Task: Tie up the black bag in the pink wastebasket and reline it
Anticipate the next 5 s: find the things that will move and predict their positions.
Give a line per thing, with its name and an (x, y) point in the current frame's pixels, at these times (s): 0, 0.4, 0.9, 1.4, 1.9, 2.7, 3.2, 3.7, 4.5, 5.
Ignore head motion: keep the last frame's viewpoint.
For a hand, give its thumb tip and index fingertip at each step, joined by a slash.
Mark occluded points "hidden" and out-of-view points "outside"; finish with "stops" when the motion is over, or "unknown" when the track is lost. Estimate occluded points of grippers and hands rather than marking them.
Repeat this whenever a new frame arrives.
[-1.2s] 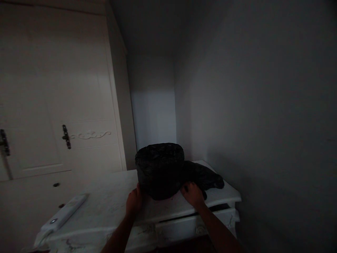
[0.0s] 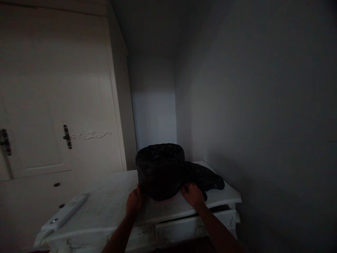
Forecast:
black plastic bag: (160, 171) (160, 172) (160, 166) (162, 160) (162, 156) (163, 151) (162, 150) (160, 150) (107, 132) (107, 149)
left hand: (142, 187)/(142, 188) (144, 188)/(147, 189) (146, 186)/(138, 173) (149, 172)/(144, 160) (155, 163)/(155, 159) (148, 155)/(146, 146) unknown
right hand: (184, 188)/(184, 187) (184, 188)/(184, 188) (182, 186)/(183, 186) (182, 185)/(181, 177) (184, 170)/(179, 170) (187, 143)/(185, 144) (181, 136)/(179, 141) (176, 143)/(170, 139) (150, 121)/(138, 108) (196, 175)/(191, 157)

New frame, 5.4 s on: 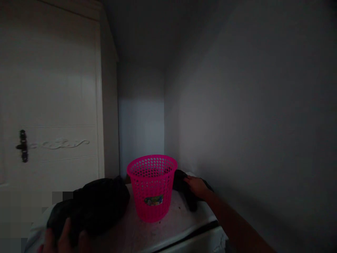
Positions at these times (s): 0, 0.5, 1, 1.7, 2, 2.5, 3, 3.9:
black plastic bag: (82, 189) (78, 217) stops
black plastic bag: (190, 188) (191, 139) (154, 144) (154, 167) (155, 173) (156, 173) (154, 168) (147, 164)
right hand: (190, 185)/(182, 181) (195, 129)/(195, 127) (165, 138)/(163, 135) (166, 161)/(159, 158) (164, 164)/(157, 165) (168, 165)/(166, 168) (164, 155)/(168, 161) (177, 155)/(178, 156)

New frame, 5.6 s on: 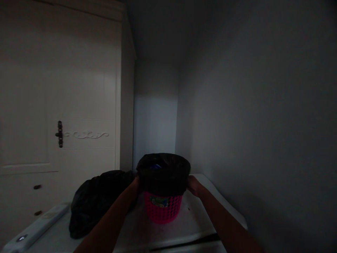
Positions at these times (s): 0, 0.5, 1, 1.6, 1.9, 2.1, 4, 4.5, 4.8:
right hand: (181, 178)/(182, 182) (189, 187)/(185, 186) (195, 195)/(190, 195) (191, 200)/(188, 203) stops

